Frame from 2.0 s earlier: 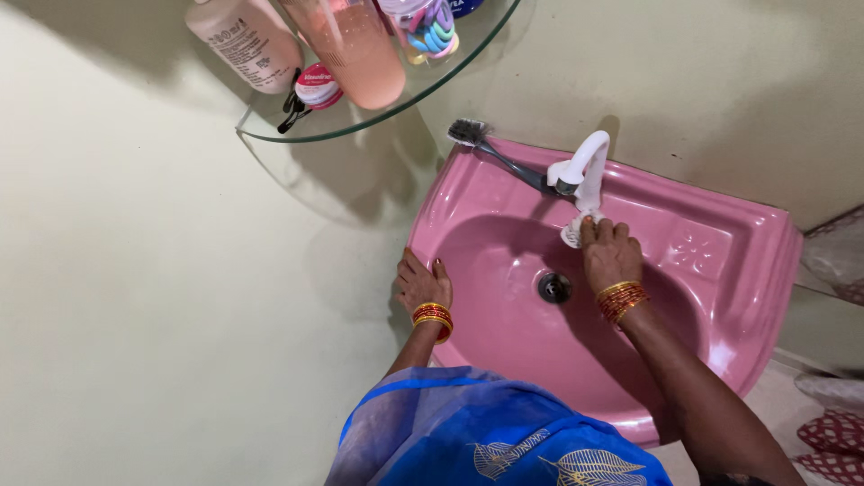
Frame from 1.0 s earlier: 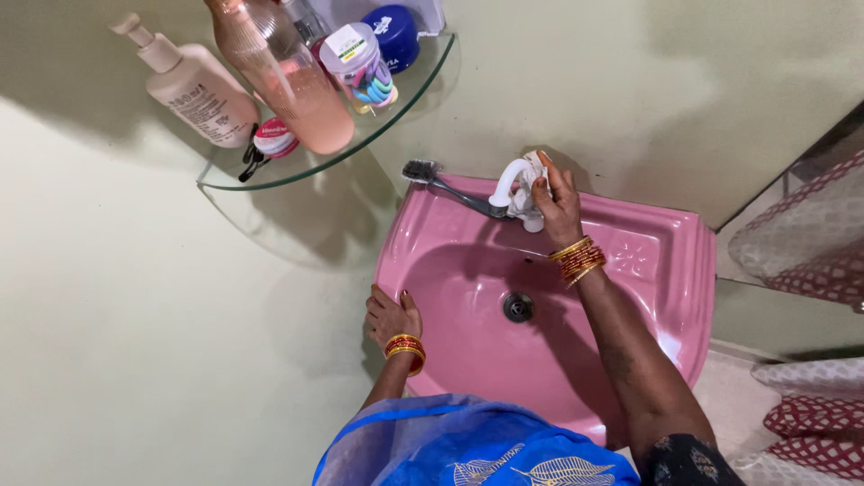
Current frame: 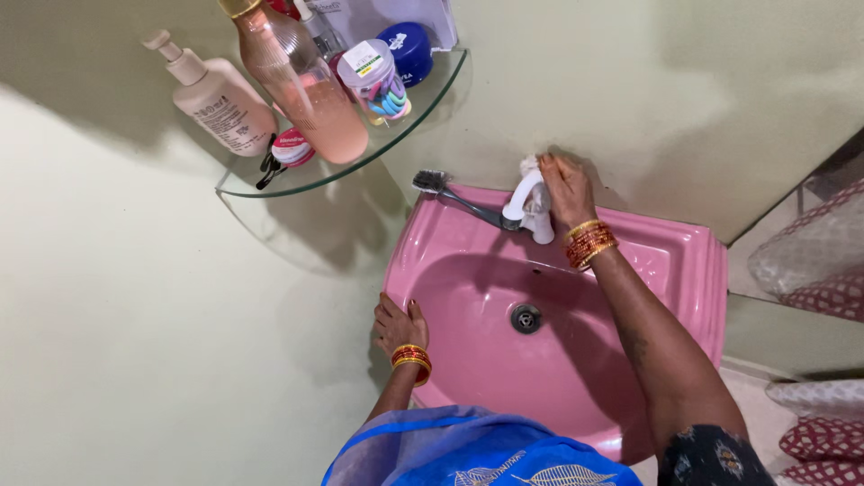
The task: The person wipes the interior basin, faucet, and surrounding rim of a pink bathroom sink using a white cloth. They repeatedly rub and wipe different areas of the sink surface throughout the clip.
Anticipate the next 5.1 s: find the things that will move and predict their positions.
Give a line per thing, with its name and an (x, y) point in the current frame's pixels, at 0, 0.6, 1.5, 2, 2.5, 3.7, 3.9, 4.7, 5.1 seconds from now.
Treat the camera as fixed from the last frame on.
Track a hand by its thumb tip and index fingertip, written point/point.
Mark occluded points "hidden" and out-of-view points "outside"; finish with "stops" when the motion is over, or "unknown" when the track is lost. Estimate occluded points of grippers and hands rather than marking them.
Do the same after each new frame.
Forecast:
white cloth: (537, 186) (537, 228) (536, 235) (543, 247) (550, 258) hidden hidden (504, 243) (607, 263)
left hand: (413, 302)/(380, 294) (417, 297)/(384, 289) (421, 296)/(387, 287) (430, 302)/(395, 294) (537, 306)/(530, 284) (565, 290)/(550, 287) (520, 273)/(509, 269) (538, 292)/(542, 261) (587, 320)/(599, 277)
right hand: (545, 154)/(537, 171) (529, 235)/(545, 235) (541, 258)/(535, 239) (533, 252)/(531, 242) (521, 254)/(524, 253) (463, 238)/(461, 233) (448, 232)/(447, 220) (514, 255)/(505, 240) (613, 284)/(608, 266)

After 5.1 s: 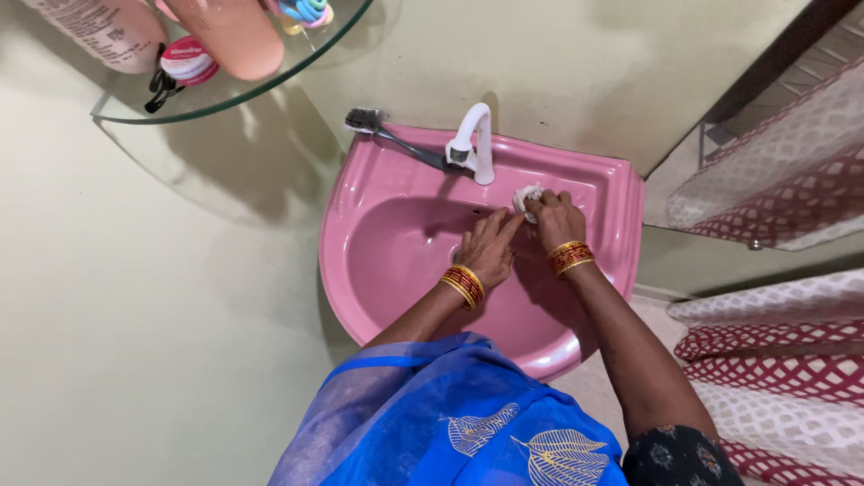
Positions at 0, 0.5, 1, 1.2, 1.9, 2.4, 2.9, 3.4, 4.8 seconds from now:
white cloth: (528, 201) (587, 264) (559, 336) (542, 341) (423, 355) (391, 339) (351, 309) (325, 253) (379, 317)
left hand: (509, 256)/(520, 213) (546, 299)/(561, 261) (553, 349)/(563, 312) (541, 353)/(539, 340) (407, 356)/(401, 340) (388, 348)/(373, 323) (347, 319)/(340, 312) (322, 264)/(319, 258) (380, 343)/(368, 310)
right hand: (533, 222)/(528, 204) (583, 283)/(590, 269) (562, 340)/(568, 332) (546, 344)/(550, 339) (442, 369)/(413, 346) (404, 368)/(382, 331) (352, 336)/(339, 306) (320, 281)/(310, 252) (379, 360)/(375, 331)

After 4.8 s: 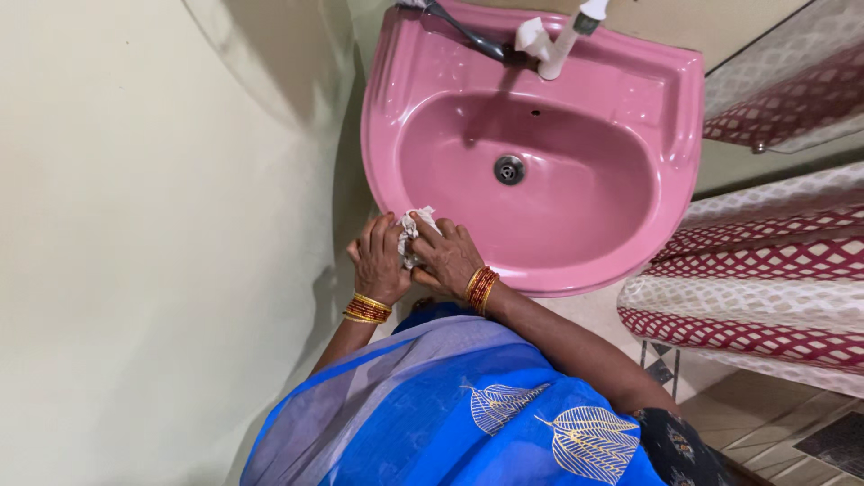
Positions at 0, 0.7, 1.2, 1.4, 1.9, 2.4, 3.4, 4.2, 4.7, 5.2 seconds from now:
white cloth: (414, 232) (520, 272) (551, 266) (561, 261) (615, 247) (640, 242) (670, 187) (701, 115) (695, 99) (698, 127)
left hand: (410, 261)/(400, 225) (498, 298)/(510, 247) (535, 288)/(540, 240) (543, 286)/(548, 236) (591, 273)/(601, 220) (619, 268)/(639, 210) (672, 213)/(692, 162) (693, 136)/(700, 118) (687, 119)/(689, 102) (694, 143)/(683, 131)
right hand: (418, 277)/(413, 247) (513, 304)/(516, 280) (544, 292)/(548, 267) (553, 287)/(555, 254) (604, 271)/(606, 245) (628, 261)/(632, 244) (670, 190)/(673, 173) (694, 108)/(709, 103) (699, 102)/(702, 83) (698, 126)/(705, 102)

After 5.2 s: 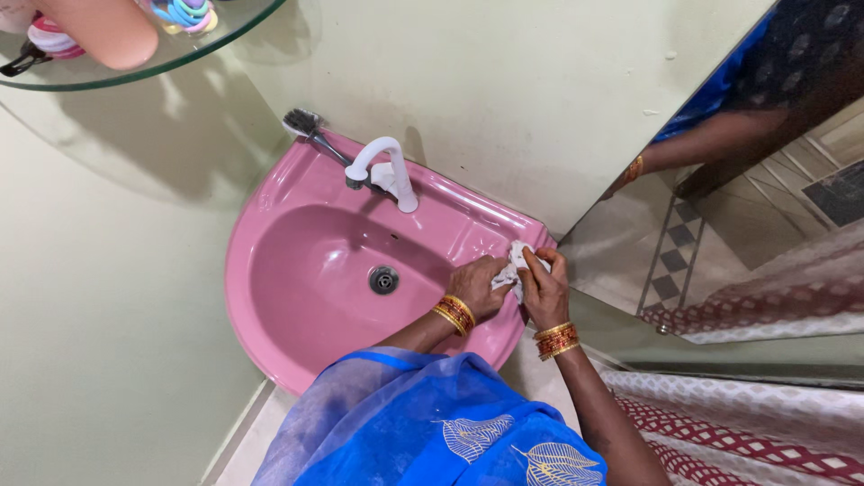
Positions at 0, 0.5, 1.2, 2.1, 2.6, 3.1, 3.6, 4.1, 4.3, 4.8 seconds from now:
white cloth: (518, 269) (481, 234) (437, 180) (493, 232) (489, 245) (498, 236) (463, 205) (427, 199) (443, 220) (478, 273)
left hand: (510, 283)/(506, 270) (480, 239)/(478, 225) (432, 220)/(424, 175) (485, 268)/(489, 234) (479, 268)/(484, 260) (492, 265)/(495, 248) (459, 234)/(459, 209) (429, 232)/(423, 203) (441, 250)/(441, 229) (481, 294)/(481, 275)
right hand: (521, 268)/(525, 247) (491, 223)/(497, 220) (439, 209)/(426, 181) (498, 247)/(498, 239) (495, 267)/(487, 256) (494, 262)/(498, 252) (473, 236)/(470, 210) (444, 223)/(442, 213) (460, 233)/(460, 228) (487, 280)/(493, 273)

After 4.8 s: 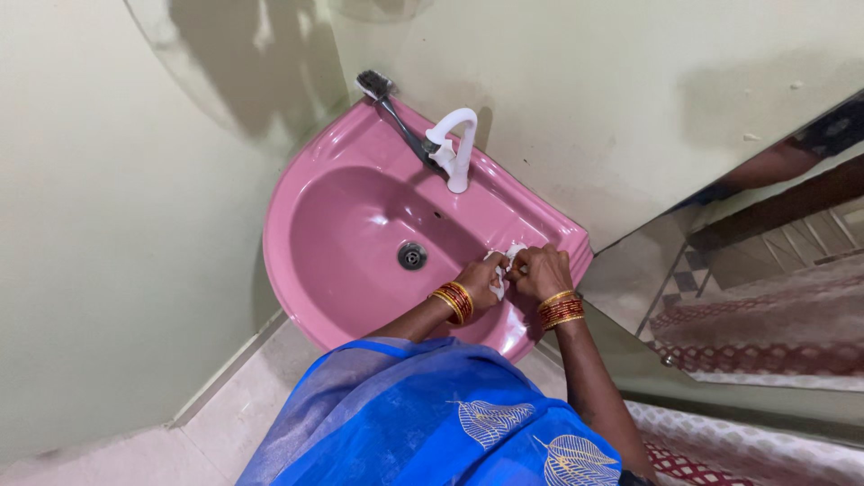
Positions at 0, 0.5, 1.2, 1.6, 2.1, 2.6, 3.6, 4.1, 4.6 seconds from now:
white cloth: (504, 267) (487, 307) (453, 341) (409, 336) (355, 319) (316, 296) (307, 215) (327, 162) (334, 192)
left hand: (502, 288)/(505, 270) (473, 342)/(475, 333) (444, 358)/(442, 347) (405, 346)/(401, 337) (340, 328)/(344, 307) (301, 302)/(302, 280) (296, 217)/(298, 196) (300, 192)/(313, 173) (304, 209)/(309, 198)
right hand: (511, 276)/(519, 270) (479, 327)/(489, 323) (452, 353)/(447, 336) (403, 350)/(405, 335) (359, 336)/(349, 309) (318, 309)/(317, 285) (303, 218)/(311, 196) (337, 194)/(334, 165) (343, 212)/(349, 200)

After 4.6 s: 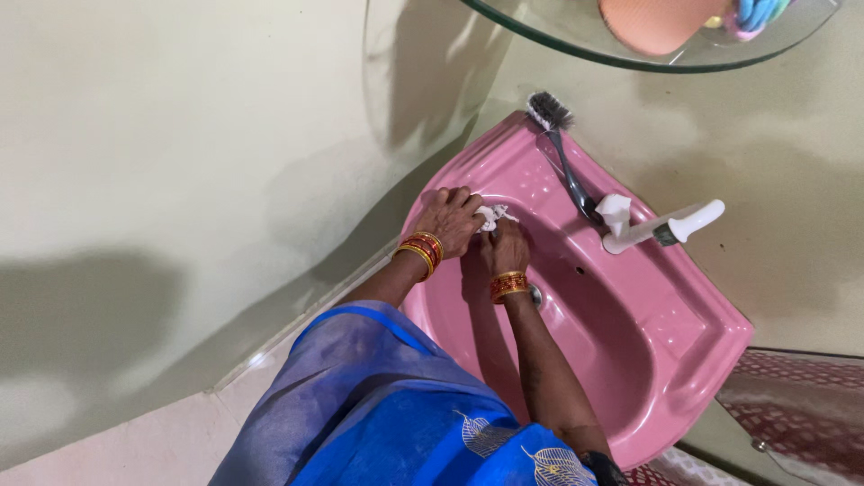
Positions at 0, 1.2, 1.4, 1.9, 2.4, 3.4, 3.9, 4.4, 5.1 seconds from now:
white cloth: (493, 217) (493, 365) (493, 391) (478, 342) (465, 299) (520, 335) (544, 372) (536, 405) (501, 395)
left hand: (465, 233)/(472, 222) (492, 378)/(490, 362) (498, 391)/(492, 378) (473, 364)/(472, 350) (466, 342)/(462, 319) (505, 381)/(522, 343) (521, 404)/(538, 386) (527, 409)/(520, 393) (491, 404)/(481, 396)
right hand: (487, 235)/(498, 225) (497, 389)/(499, 391) (503, 393)/(514, 405) (481, 359)/(490, 354) (478, 305)/(479, 285) (535, 315)/(536, 300) (564, 356)/(573, 357) (546, 412)/(556, 407) (501, 402)/(492, 393)

